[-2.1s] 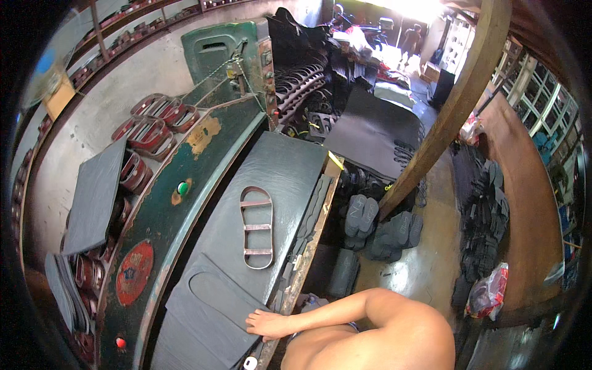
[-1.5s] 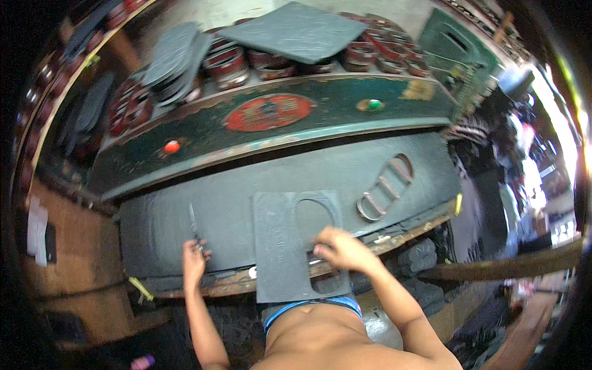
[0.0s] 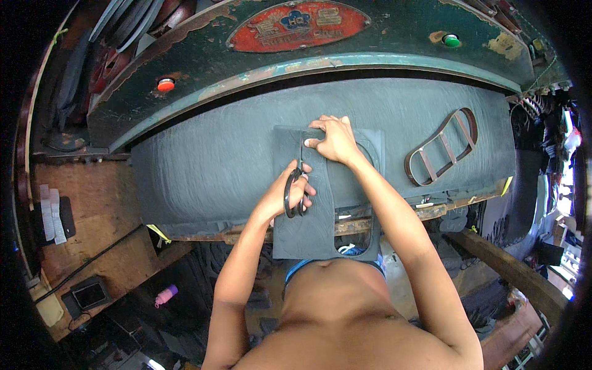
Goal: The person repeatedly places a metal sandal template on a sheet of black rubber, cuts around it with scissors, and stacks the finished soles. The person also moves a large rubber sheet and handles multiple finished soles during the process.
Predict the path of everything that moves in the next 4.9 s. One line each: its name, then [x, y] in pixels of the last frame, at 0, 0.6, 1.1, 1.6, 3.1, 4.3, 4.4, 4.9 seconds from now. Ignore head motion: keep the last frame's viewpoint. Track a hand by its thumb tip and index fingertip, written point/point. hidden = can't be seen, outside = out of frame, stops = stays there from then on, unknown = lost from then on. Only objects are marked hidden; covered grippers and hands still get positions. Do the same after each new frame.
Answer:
black-handled scissors: [298, 183] [299, 168] [235, 219] [178, 258] [297, 187] [192, 203] [193, 200] [204, 160]
rubber sheet with sole-shaped cutouts: [327, 194] [326, 194] [325, 189] [277, 145] [287, 205] [306, 164] [318, 164] [312, 165]
left hand: [304, 176]/[307, 170] [309, 160]/[309, 163] [243, 198]/[249, 187] [176, 241]/[179, 228] [303, 181]/[309, 174] [206, 191]/[193, 192] [202, 194]/[189, 192] [205, 169]/[195, 158]
right hand: [308, 144]/[311, 130] [309, 145]/[313, 135] [308, 139]/[312, 123] [362, 192]/[370, 190] [303, 148]/[303, 134] [350, 147]/[369, 111] [370, 152]/[391, 109] [261, 213]/[255, 208]

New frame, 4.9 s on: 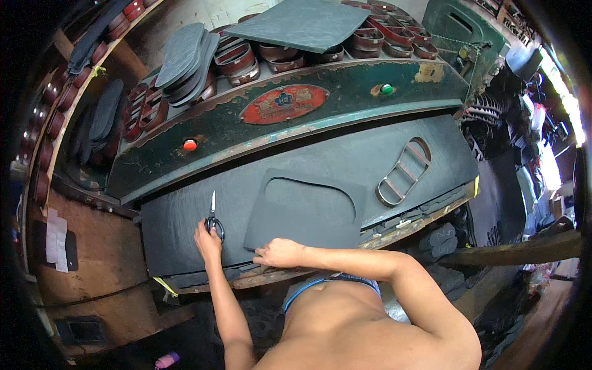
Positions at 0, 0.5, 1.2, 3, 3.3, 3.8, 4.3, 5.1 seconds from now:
metal sandal-shaped cutting die: [404, 172] [404, 172] [380, 153] [325, 199] [326, 200] [326, 200] [330, 192] [330, 197]
rubber sheet with sole-shaped cutouts: [305, 213] [309, 198] [326, 195] [325, 182] stops
left hand: [213, 230]/[203, 220] [277, 247]/[258, 226] [301, 242]/[279, 231] [274, 228]/[271, 219] [273, 229]/[271, 220] [275, 228]/[275, 212] [291, 229]/[273, 217] [282, 231]/[273, 213]
right hand: [267, 260]/[261, 256] [366, 187]/[376, 182] [395, 185]/[399, 181] [365, 218]/[377, 190] [363, 218]/[377, 190] [364, 216]/[377, 190] [372, 215]/[384, 189] [371, 215]/[379, 191]

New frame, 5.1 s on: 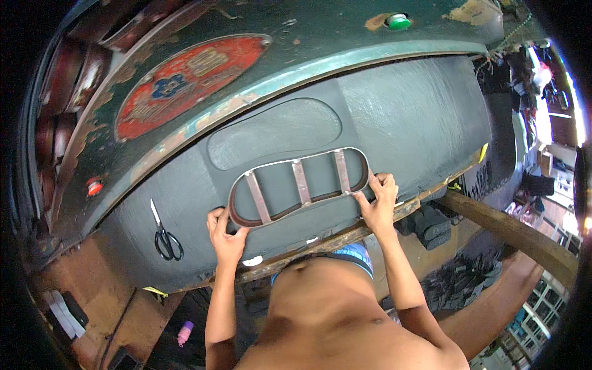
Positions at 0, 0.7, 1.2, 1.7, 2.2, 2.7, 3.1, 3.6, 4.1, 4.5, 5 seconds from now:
metal sandal-shaped cutting die: [300, 185] [287, 182] [290, 174] [293, 151] stops
sliding gray press bed: [296, 173] [296, 173] [296, 173] [296, 173] [296, 173] [296, 173] [296, 173] [296, 173] [296, 173] [283, 162] [278, 161]
left hand: [247, 226]/[231, 207] [240, 223]/[226, 207] [226, 223]/[215, 204] [88, 234]/[68, 248] [99, 262]/[80, 270] [118, 292]/[101, 294] [118, 288]/[102, 294] [116, 284]/[99, 290] [226, 265]/[216, 260] [229, 247]/[217, 240] [223, 238]/[212, 231]
right hand: [355, 196]/[366, 167] [341, 200]/[365, 164] [348, 194]/[369, 159] [437, 36]/[483, 22] [457, 81]/[503, 62] [465, 128]/[508, 102] [462, 132]/[506, 104] [451, 119]/[503, 101] [361, 206]/[369, 186] [359, 194]/[367, 174] [350, 184]/[363, 159]

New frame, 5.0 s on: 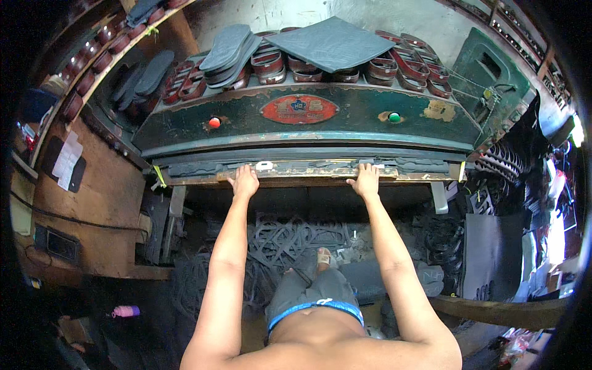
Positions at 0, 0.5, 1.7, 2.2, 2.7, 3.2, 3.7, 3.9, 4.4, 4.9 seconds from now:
metal sandal-shaped cutting die: [322, 149] [322, 149] [347, 182] [364, 197] [361, 205] [352, 195] [412, 199] [404, 199] [399, 197] [399, 197]
rubber sheet with sole-shaped cutouts: [318, 154] [318, 154] [295, 190] [301, 186] stops
gray rubber sole: hidden hidden [332, 186] [350, 201] [347, 209] [311, 201] [295, 198] [295, 198] [307, 190] [282, 93]
sliding gray press bed: [308, 167] [309, 174] [303, 202] stops
left hand: [252, 173]/[248, 168] [251, 196]/[245, 195] [254, 193]/[254, 200] [274, 193]/[274, 186] [309, 206]/[313, 197] [285, 210]/[286, 191] [230, 96]/[213, 87] [237, 54]/[215, 53] [287, 229]/[283, 204] [252, 155]/[236, 123]
right hand: [348, 181]/[360, 167] [352, 211]/[363, 196] [349, 192]/[343, 198] [376, 220]/[363, 204] [348, 232]/[353, 217] [343, 218]/[353, 218] [397, 210]/[397, 209] [383, 211]/[388, 208] [350, 230]/[361, 224] [342, 228]/[349, 222]

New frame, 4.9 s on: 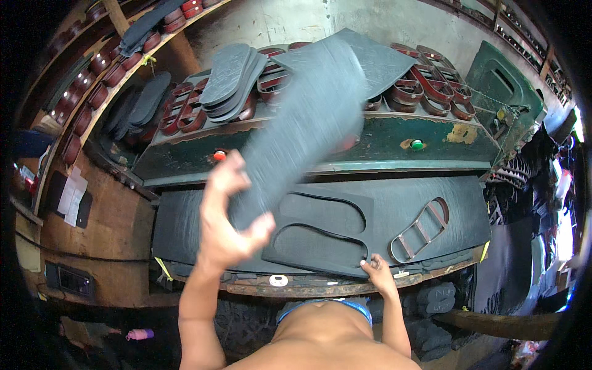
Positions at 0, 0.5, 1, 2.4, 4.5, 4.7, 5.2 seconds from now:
metal sandal-shaped cutting die: [420, 230] [420, 230] [420, 230] [419, 227] [330, 212] stops
rubber sheet with sole-shaped cutouts: [320, 228] [310, 244] [218, 311] hidden hidden hidden hidden
gray rubber sole: [298, 134] [214, 78] stops
square textured rubber sheet: [375, 63] [375, 63] hidden [360, 74] [310, 215] stops
left hand: [267, 214]/[246, 177] [210, 126]/[187, 109] [184, 337]/[178, 331] [347, 103]/[349, 118] [312, 255]/[313, 228] stops
right hand: [361, 265]/[367, 258] [378, 270]/[377, 252] [292, 297]/[282, 274] [396, 249]/[416, 233] [351, 253]/[349, 213] stops

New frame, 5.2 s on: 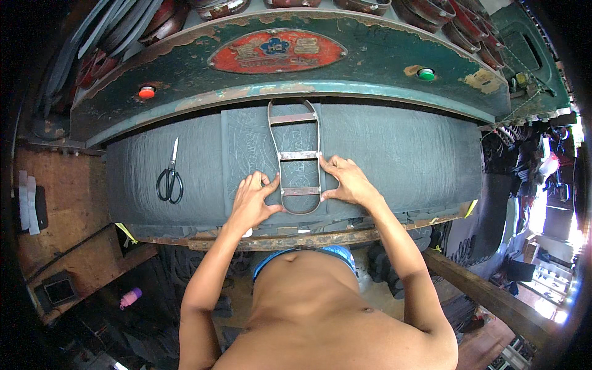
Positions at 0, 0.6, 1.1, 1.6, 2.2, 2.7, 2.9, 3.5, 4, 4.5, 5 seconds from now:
metal sandal-shaped cutting die: [298, 155] [299, 155] [297, 156] [297, 154] [300, 131] stops
sliding gray press bed: [294, 171] [294, 171] [294, 171] [294, 171] [294, 171] [294, 171] [294, 171] [294, 171] [294, 171] [294, 171] [311, 167]
left hand: [281, 213]/[279, 178] [280, 212]/[280, 177] [276, 211]/[278, 178] [273, 200]/[273, 168] [104, 96]/[91, 88] [104, 102]/[84, 102] [103, 107]/[84, 109] [101, 111]/[83, 117] [102, 104]/[90, 104] [169, 188]/[163, 184] [205, 194]/[206, 192]
right hand: [325, 200]/[319, 157] [325, 200]/[320, 157] [324, 202]/[319, 160] [325, 191]/[322, 154] [431, 55]/[458, 44] [432, 63]/[452, 46] [433, 64]/[451, 46] [431, 64]/[446, 46] [431, 64]/[444, 45] [395, 139]/[398, 119] [332, 202]/[342, 174]

